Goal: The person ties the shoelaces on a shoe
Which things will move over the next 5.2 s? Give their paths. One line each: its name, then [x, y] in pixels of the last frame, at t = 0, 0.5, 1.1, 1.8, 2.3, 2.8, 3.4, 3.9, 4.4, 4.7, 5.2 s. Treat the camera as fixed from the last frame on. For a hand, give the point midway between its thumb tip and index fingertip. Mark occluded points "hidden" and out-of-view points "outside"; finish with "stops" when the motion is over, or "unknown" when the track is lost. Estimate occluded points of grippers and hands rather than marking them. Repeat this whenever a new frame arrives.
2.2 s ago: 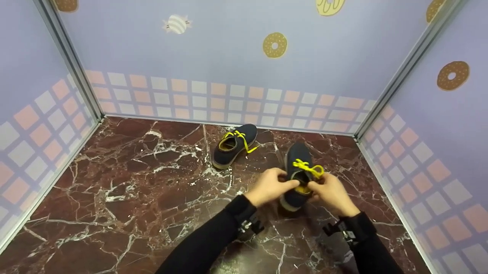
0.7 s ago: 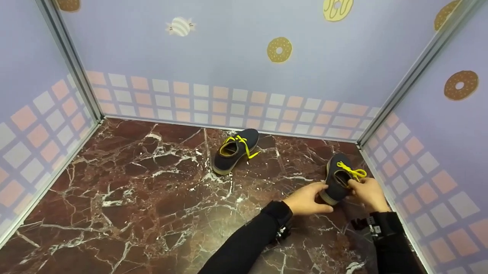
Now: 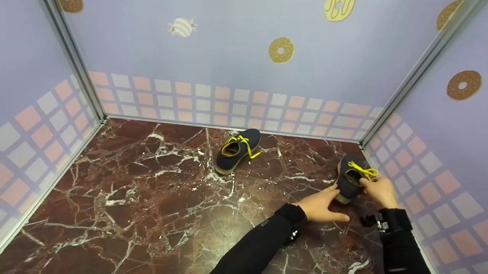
dark shoe with yellow laces: [237, 151] [237, 151] [237, 151] [237, 151] [237, 151] [237, 151] [237, 151] [239, 153] [240, 157] [238, 161] [238, 177]
yellow shoelace: [244, 141] [244, 141] [244, 141] [244, 141] [244, 141] [244, 141] [244, 141] [242, 142] [241, 145] [240, 150] [239, 164]
left hand: [340, 199] [341, 200] [328, 194] [287, 163] [244, 157] [217, 152] [214, 147] [226, 151] [229, 153] [231, 160] [229, 178]
right hand: [358, 183] [363, 181] [366, 173] [328, 152] [295, 154] [272, 158] [248, 153] [243, 149] [244, 155] [245, 160] [246, 176]

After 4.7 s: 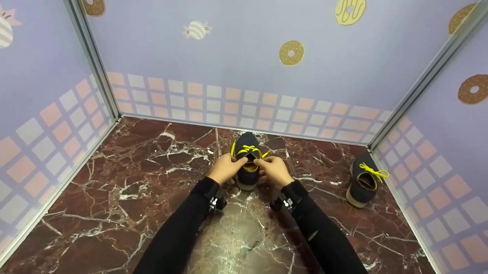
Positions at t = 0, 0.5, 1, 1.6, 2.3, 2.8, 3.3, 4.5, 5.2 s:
dark shoe with yellow laces: [247, 161] [247, 176] [248, 195] [250, 211] [251, 219] stops
yellow shoelace: [249, 150] [248, 163] [249, 181] [251, 196] [253, 206] stops
left hand: [240, 160] [238, 176] [238, 194] [240, 212] [240, 222] [241, 221] [241, 202] [242, 196] [239, 184]
right hand: [253, 160] [254, 175] [256, 195] [259, 214] [261, 223] [261, 221] [263, 209] [263, 196] [271, 184]

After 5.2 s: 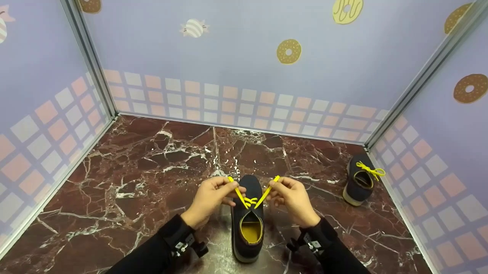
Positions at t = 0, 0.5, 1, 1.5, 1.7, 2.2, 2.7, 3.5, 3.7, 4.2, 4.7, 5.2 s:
left hand: [236, 183] [237, 175] [238, 163] [247, 167] [250, 173] [254, 176] [254, 176] [252, 175] [252, 175] [257, 180] [261, 184] [261, 185]
right hand: [267, 182] [271, 174] [271, 167] [272, 162] [271, 163] [269, 162] [271, 159] [271, 160] [270, 159] [270, 156] stops

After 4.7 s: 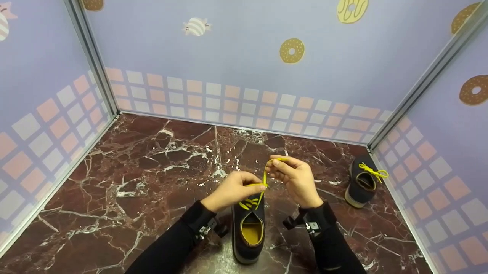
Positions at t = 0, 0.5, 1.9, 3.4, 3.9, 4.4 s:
right hand: [270, 156] [268, 157] [264, 183] stops

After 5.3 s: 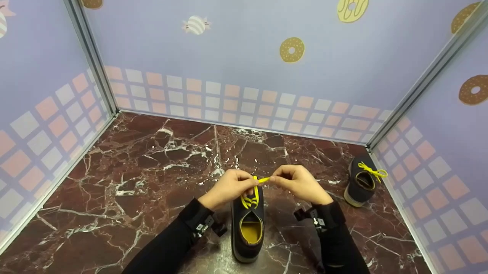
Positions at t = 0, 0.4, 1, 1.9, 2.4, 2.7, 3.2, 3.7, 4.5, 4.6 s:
right hand: [268, 178] [272, 176] [267, 182] [267, 180] [265, 183] [262, 185] [262, 182] stops

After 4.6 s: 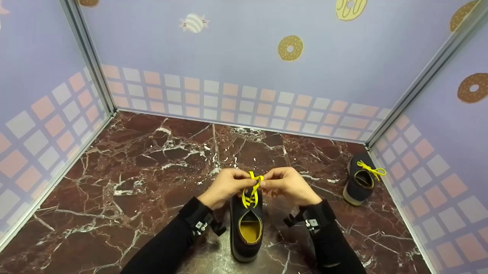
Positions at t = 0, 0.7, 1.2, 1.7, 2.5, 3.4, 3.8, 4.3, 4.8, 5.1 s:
left hand: [253, 180] [252, 178] [252, 178] [252, 179] [252, 180] [249, 180] [245, 181] [233, 192] [231, 187] [237, 201]
right hand: [258, 181] [256, 191] [250, 195] [247, 197] [249, 195] [266, 184] [274, 184] [280, 191] [255, 198] [255, 200]

